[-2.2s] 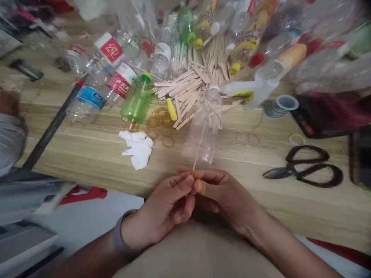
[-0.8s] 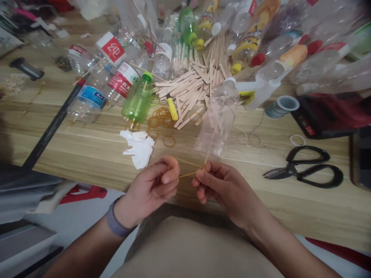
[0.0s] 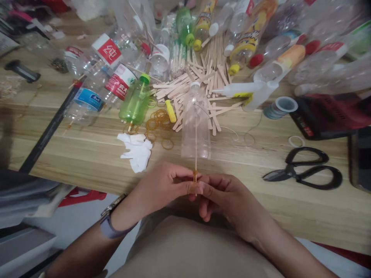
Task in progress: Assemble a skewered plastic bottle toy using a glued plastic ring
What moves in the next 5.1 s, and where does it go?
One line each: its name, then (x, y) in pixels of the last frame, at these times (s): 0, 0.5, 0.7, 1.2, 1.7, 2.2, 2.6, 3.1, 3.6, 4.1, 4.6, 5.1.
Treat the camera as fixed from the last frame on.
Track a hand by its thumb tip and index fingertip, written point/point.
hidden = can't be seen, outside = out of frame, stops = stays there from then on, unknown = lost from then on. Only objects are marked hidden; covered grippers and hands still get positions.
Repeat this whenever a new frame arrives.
clear plastic bottle toy with wooden skewer: (196, 124) (193, 120) (191, 117) (194, 122) (194, 124) (196, 122) (209, 122) (197, 120) (193, 124) (194, 116) (195, 119) (198, 121)
yellow rubber band: (195, 176) (193, 177) (194, 181) (197, 176) (189, 175) (188, 175) (188, 175) (188, 177) (192, 176) (188, 169) (194, 166) (186, 173)
left hand: (202, 184)/(196, 202) (203, 177)/(205, 183) (198, 172)/(194, 185) (194, 176)/(191, 185) (195, 175)/(192, 196) (186, 178)/(183, 184) (174, 181)/(170, 195) (177, 176)/(188, 177) (191, 183)/(190, 197) (196, 174)/(193, 181) (189, 173)/(187, 180) (188, 178)/(186, 189)
right hand: (194, 182)/(195, 196) (193, 186)/(191, 188) (202, 190)/(200, 194) (203, 178)/(216, 199) (186, 187)/(177, 189) (182, 175)/(184, 187) (185, 167)/(188, 181) (189, 174)/(191, 187) (190, 172)/(190, 193) (195, 176)/(191, 180) (211, 163)/(214, 173) (185, 191)/(198, 206)

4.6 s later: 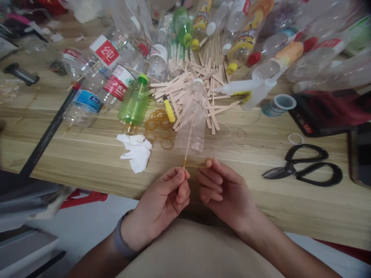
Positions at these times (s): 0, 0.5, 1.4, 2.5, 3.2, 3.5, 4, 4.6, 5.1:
yellow rubber band: (193, 165) (185, 173) (185, 169) (186, 179) (193, 168) (192, 171) (195, 172) (198, 170) (199, 173)
left hand: (188, 172)/(186, 179) (187, 178)/(186, 188) (184, 178)/(180, 183) (180, 192)/(170, 204) (201, 182)/(194, 190) (202, 177)/(193, 186) (204, 178)/(195, 185) (199, 173)/(193, 175) (204, 171)/(200, 182)
right hand: (210, 162)/(213, 172) (184, 190)/(198, 204) (179, 175)/(176, 177) (184, 175)/(187, 194) (190, 168)/(199, 183) (194, 170)/(192, 191) (201, 173)/(203, 195) (200, 170)/(202, 183) (193, 178)/(197, 198)

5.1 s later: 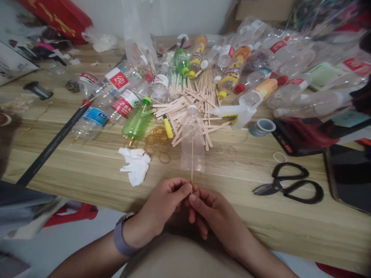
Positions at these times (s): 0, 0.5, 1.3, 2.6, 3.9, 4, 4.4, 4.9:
clear plastic bottle toy with wooden skewer: (192, 141) (193, 141) (185, 150) (196, 115) (183, 123) (181, 124) (186, 125) (182, 124)
yellow rubber band: (193, 187) (193, 188) (191, 215) (180, 179) (168, 184) (169, 183) (166, 176) (167, 185)
thin pull string: (219, 148) (219, 148) hidden (211, 128) (218, 142) (222, 144) (242, 147) (231, 147)
left hand: (197, 185)/(194, 196) (199, 186)/(193, 197) (176, 128)/(188, 133) (189, 132)/(201, 133) (167, 132)/(188, 133) (170, 133)/(186, 133) (176, 141)/(182, 132) (163, 141)/(184, 133)
right hand: (187, 191)/(191, 213) (188, 194)/(192, 216) (191, 229)/(193, 243) (213, 121)/(205, 120) (226, 133)/(222, 136) (231, 131)/(227, 139) (271, 110)/(266, 123) (259, 127)/(249, 144)

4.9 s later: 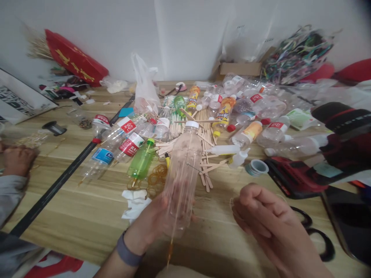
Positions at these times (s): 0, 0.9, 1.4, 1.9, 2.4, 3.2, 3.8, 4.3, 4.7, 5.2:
clear plastic bottle toy with wooden skewer: (183, 178) (183, 175) (176, 171) (175, 170) (174, 170) (175, 170) (174, 170) (175, 170) (177, 172) (178, 174)
yellow rubber band: (170, 250) (167, 256) (192, 239) (197, 232) (197, 231) (198, 233) (199, 225) (200, 226) (201, 229) (200, 230)
thin pull string: (229, 198) (202, 194) hidden hidden hidden hidden hidden hidden hidden hidden
left hand: (167, 198)/(184, 184) (168, 190)/(193, 181) (174, 184)/(186, 176) (173, 186)/(183, 172) (171, 183)/(181, 172) (172, 183)/(181, 171) (173, 184)/(181, 172) (176, 185)/(183, 173) (176, 186)/(185, 174) (177, 187)/(186, 176)
right hand: (246, 197)/(242, 206) (201, 191)/(201, 200) (204, 214)/(196, 220) (197, 245)/(203, 251) (196, 241)/(198, 258) (203, 248)/(192, 255) (204, 238)/(193, 249) (205, 244)/(192, 248) (206, 249)/(205, 247) (204, 248)/(202, 248)

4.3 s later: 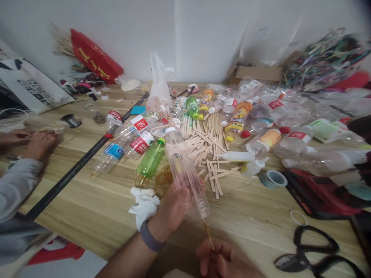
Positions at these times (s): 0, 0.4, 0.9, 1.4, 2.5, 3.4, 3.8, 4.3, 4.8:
clear plastic bottle toy with wooden skewer: (186, 173) (188, 175) (189, 177) (191, 178) (196, 180) (198, 178) (192, 177) (191, 180) (173, 173)
yellow rubber band: (209, 234) (209, 238) (209, 239) (210, 240) hidden (207, 246) (191, 259) (175, 253) (164, 245)
thin pull string: hidden hidden hidden hidden hidden (228, 194) (216, 202) (247, 196) (268, 204)
left hand: (188, 189)/(195, 176) (188, 189)/(196, 177) (190, 190)/(198, 180) (193, 192)/(200, 181) (199, 196)/(206, 182) (194, 186)/(206, 183) (187, 184)/(202, 183) (181, 193)/(196, 192) (166, 184)/(181, 181)
right hand: (215, 255)/(199, 257) (216, 261)/(212, 258) (214, 260)/(209, 258) (217, 263)/(207, 257) unknown

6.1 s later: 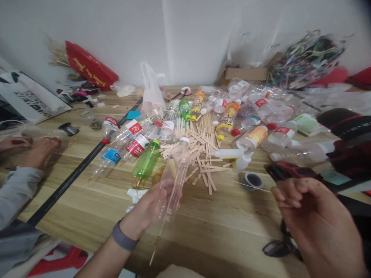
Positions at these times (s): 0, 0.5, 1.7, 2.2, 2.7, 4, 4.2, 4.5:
clear plastic bottle toy with wooden skewer: (174, 180) (177, 180) (168, 182) (186, 183) (162, 174) (154, 167) (172, 182) (185, 189)
yellow rubber band: (157, 242) (161, 247) (155, 242) (164, 252) (145, 233) (138, 229) (144, 249) (155, 253)
thin pull string: (249, 186) (242, 190) (260, 189) (209, 186) (242, 182) (250, 187) (230, 186) (203, 188)
left hand: (169, 190)/(178, 186) (172, 192)/(182, 188) (165, 188)/(172, 183) (184, 196)/(192, 193) (160, 183)/(169, 180) (153, 183)/(162, 177) (166, 192)/(174, 187) (181, 202)/(193, 194)
right hand: (294, 175)/(302, 194) (283, 180)/(283, 198) (312, 181)/(315, 200) (225, 174)/(220, 188) (279, 175)/(288, 192) (288, 181)/(289, 198) (252, 178)/(245, 176) (205, 189)/(197, 189)

